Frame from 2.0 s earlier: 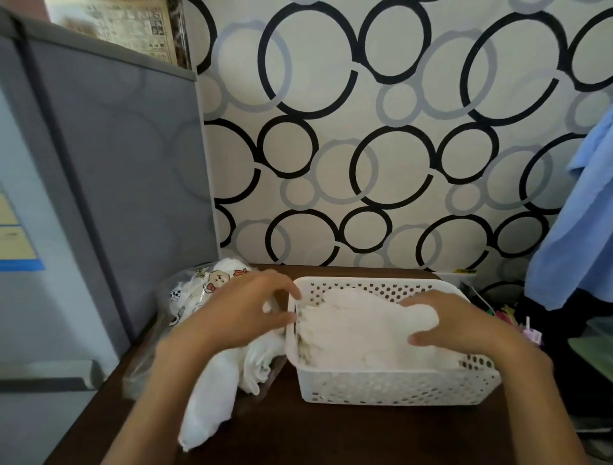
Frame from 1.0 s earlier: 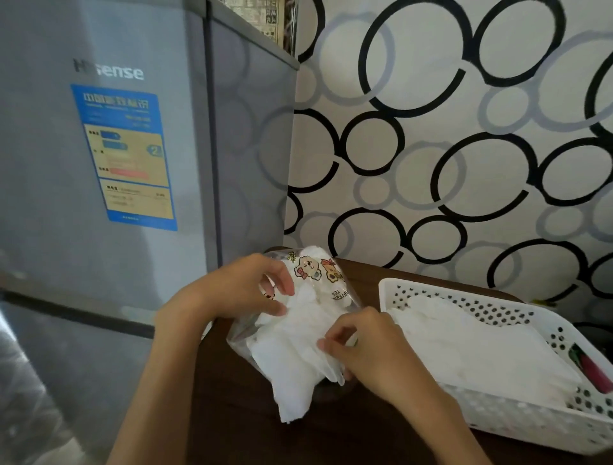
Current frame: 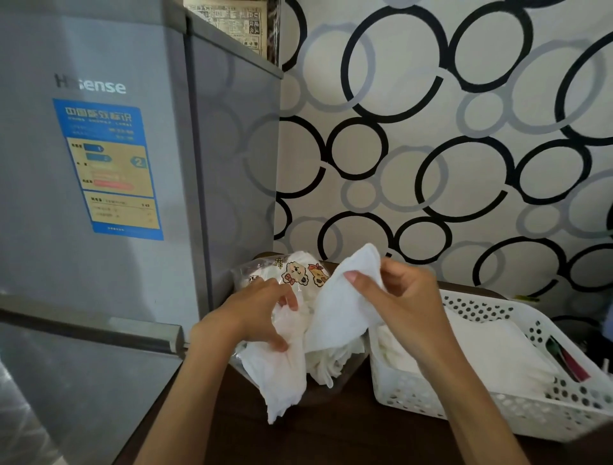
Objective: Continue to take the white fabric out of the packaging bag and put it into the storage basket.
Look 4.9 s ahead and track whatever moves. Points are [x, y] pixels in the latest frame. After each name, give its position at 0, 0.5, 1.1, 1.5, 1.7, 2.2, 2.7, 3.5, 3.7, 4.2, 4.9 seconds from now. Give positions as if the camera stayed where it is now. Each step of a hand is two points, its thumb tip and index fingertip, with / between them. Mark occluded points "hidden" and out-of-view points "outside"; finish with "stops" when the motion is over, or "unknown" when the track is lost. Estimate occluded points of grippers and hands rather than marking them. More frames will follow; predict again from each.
white fabric glove: [342, 305] [419, 346] [465, 327] [484, 305] [527, 271] [458, 342] [466, 345] [453, 349] stops
white fabric glove: hidden hidden hidden hidden hidden hidden hidden hidden hidden [289, 348] [306, 331]
clear plastic bag with cartoon bears: [290, 305] [305, 310] [305, 310] [305, 310] [305, 310] [305, 310] [305, 310] [305, 310] [293, 311] [282, 310] [288, 305]
left hand: [291, 344]/[302, 304] [325, 345]/[345, 262] [395, 280]/[392, 297] [374, 243]/[386, 262] [401, 196]/[393, 220] [433, 281]/[416, 275] [432, 372]/[425, 308] [298, 323]/[301, 301] [283, 317]/[282, 308] [280, 303]/[283, 299] [298, 342]/[297, 309]
right hand: [348, 272]/[346, 262] [424, 282]/[404, 276] [507, 260]/[496, 266] [524, 237]/[510, 238] [559, 232]/[539, 231] [526, 325]/[519, 325] [473, 376]/[462, 328] [400, 331]/[391, 310] [279, 360]/[289, 349] [315, 333]/[306, 336] [301, 326]/[313, 334]

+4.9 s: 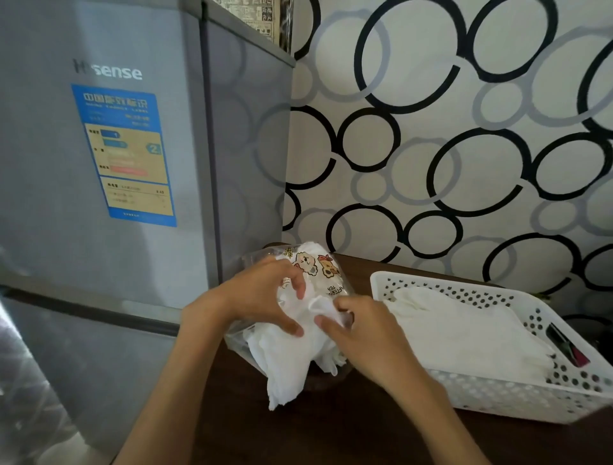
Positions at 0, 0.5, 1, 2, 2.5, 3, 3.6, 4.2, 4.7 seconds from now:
white fabric glove: [316, 318] [377, 306] [467, 341] [495, 301] [456, 323] [481, 339] [465, 338] stops
white fabric glove: hidden hidden hidden hidden hidden hidden hidden [283, 328] [302, 324]
clear plastic bag with cartoon bears: [299, 292] [301, 298] [330, 298] [330, 298] [330, 298] [330, 298] [330, 298] [294, 299] [295, 298]
left hand: [307, 329]/[307, 297] [296, 337]/[297, 299] [341, 353]/[345, 275] [420, 229]/[429, 254] [426, 270]/[408, 277] [464, 332]/[458, 301] [409, 303]/[421, 277] [273, 300]/[266, 293] [279, 301]/[278, 296]
right hand: [311, 314]/[323, 322] [402, 274]/[395, 268] [494, 290]/[462, 279] [556, 234]/[534, 240] [520, 293]/[508, 301] [541, 303]/[554, 288] [470, 328]/[470, 297] [273, 361]/[283, 348] [306, 312]/[316, 300]

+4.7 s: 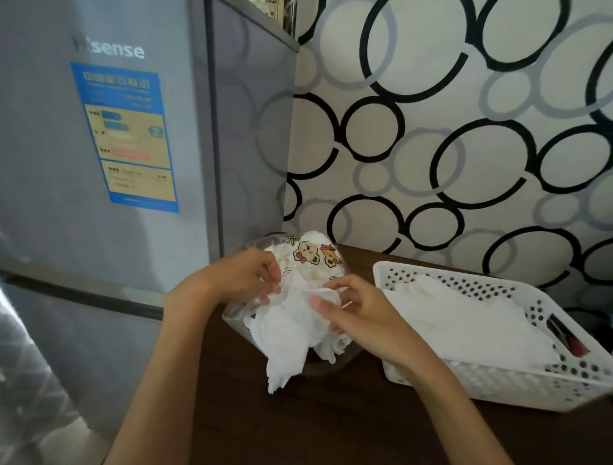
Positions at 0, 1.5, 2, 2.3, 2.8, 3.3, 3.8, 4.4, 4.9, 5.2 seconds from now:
white fabric glove: [305, 312] [451, 323] [492, 303] [471, 269] [439, 306] [463, 322] [460, 325] [475, 327] stops
left hand: [281, 289]/[280, 284] [442, 298]/[434, 300] [460, 253]/[460, 275] [407, 196]/[419, 207] [430, 260]/[426, 262] [451, 282]/[456, 271] [445, 351]/[436, 300] [284, 311]/[288, 288] [274, 291]/[271, 301] [274, 291]/[280, 293]
right hand: [309, 299]/[318, 288] [484, 248]/[480, 244] [576, 226]/[558, 226] [537, 218]/[518, 224] [509, 284]/[496, 286] [525, 293]/[544, 274] [471, 349]/[493, 306] [389, 304]/[382, 284] [291, 337]/[282, 341] [315, 307]/[308, 311]

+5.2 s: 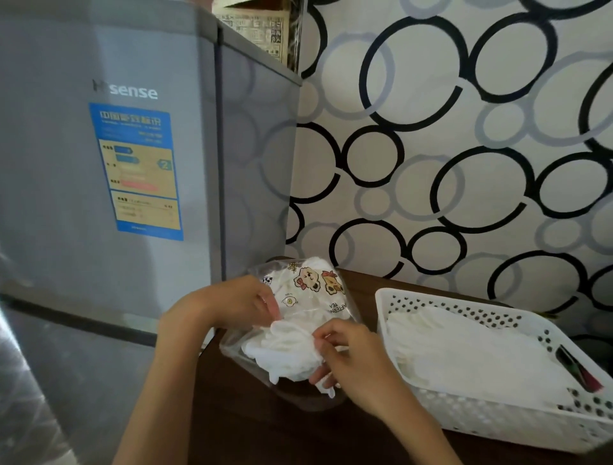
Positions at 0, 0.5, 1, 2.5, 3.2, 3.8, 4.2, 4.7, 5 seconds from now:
white fabric glove: [289, 345] [302, 351] [319, 344] [407, 340] [452, 338] [526, 349] [502, 317] [474, 315] [470, 347]
left hand: [275, 320]/[282, 322] [281, 350]/[281, 328] [284, 335]/[275, 308] [409, 331]/[392, 295] [387, 281]/[395, 293] [466, 304]/[470, 320] [394, 246]/[404, 264] [427, 241]/[427, 250] [448, 288]/[432, 289]
right hand: [317, 338]/[309, 342] [307, 336]/[306, 338] [318, 339]/[323, 316] [418, 277]/[407, 272] [463, 280]/[455, 303] [540, 260]/[530, 265] [504, 259]/[502, 256] [499, 283]/[495, 295] [522, 316]/[522, 323]

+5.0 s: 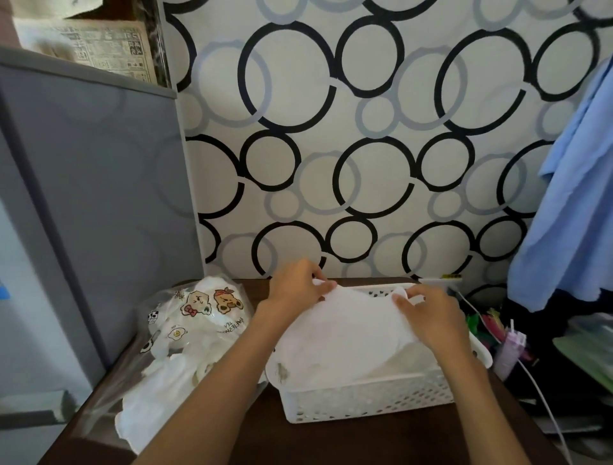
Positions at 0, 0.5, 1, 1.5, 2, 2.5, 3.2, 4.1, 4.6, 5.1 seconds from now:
white fabric glove: [340, 336] [365, 339] [356, 340] [343, 355] stops
white fabric glove: hidden hidden hidden hidden [146, 416] [179, 387] [189, 383] [226, 357] [248, 343] [310, 324]
left hand: [335, 278]/[324, 282] [337, 361]/[341, 301] [339, 374]/[335, 306] [255, 337]/[262, 309] [154, 353]/[161, 364] [164, 351]/[187, 331] [202, 339]/[198, 337] [176, 385]/[213, 358] [202, 342]/[200, 319] [251, 280]/[267, 289]
right hand: [397, 290]/[401, 296] [412, 307]/[417, 287] [376, 358]/[387, 309] [339, 347]/[338, 301] outside/[151, 424] [212, 350]/[199, 350] [187, 364]/[203, 338] [254, 295]/[256, 302] [282, 278]/[276, 276] [349, 235]/[345, 232]

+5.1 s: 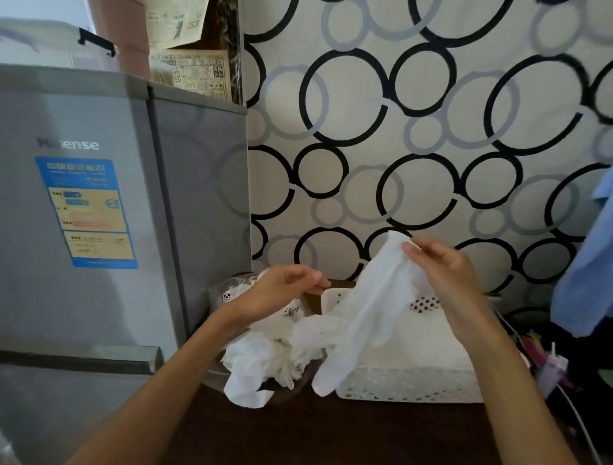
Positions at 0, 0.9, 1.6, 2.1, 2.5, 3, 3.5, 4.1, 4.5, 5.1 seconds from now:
white fabric glove: [369, 312] [399, 320] [383, 290] [411, 332] [420, 334] [410, 339] [414, 336] [409, 336] [399, 333] [399, 333]
left hand: [320, 273]/[330, 282] [405, 283]/[401, 301] [340, 232]/[347, 247] [375, 277]/[369, 265] [406, 340]/[394, 346] [389, 327]/[402, 322] [396, 336]/[392, 354] [386, 352]/[379, 309] [351, 300]/[352, 289] [249, 328]/[257, 323]
right hand: [405, 242]/[402, 239] [457, 251]/[447, 251] [440, 257]/[432, 260] [469, 296]/[469, 294] [458, 306]/[461, 297] [461, 304]/[462, 299] [427, 352]/[420, 322] [432, 353]/[429, 315] [421, 331]/[416, 317] [272, 340]/[277, 329]

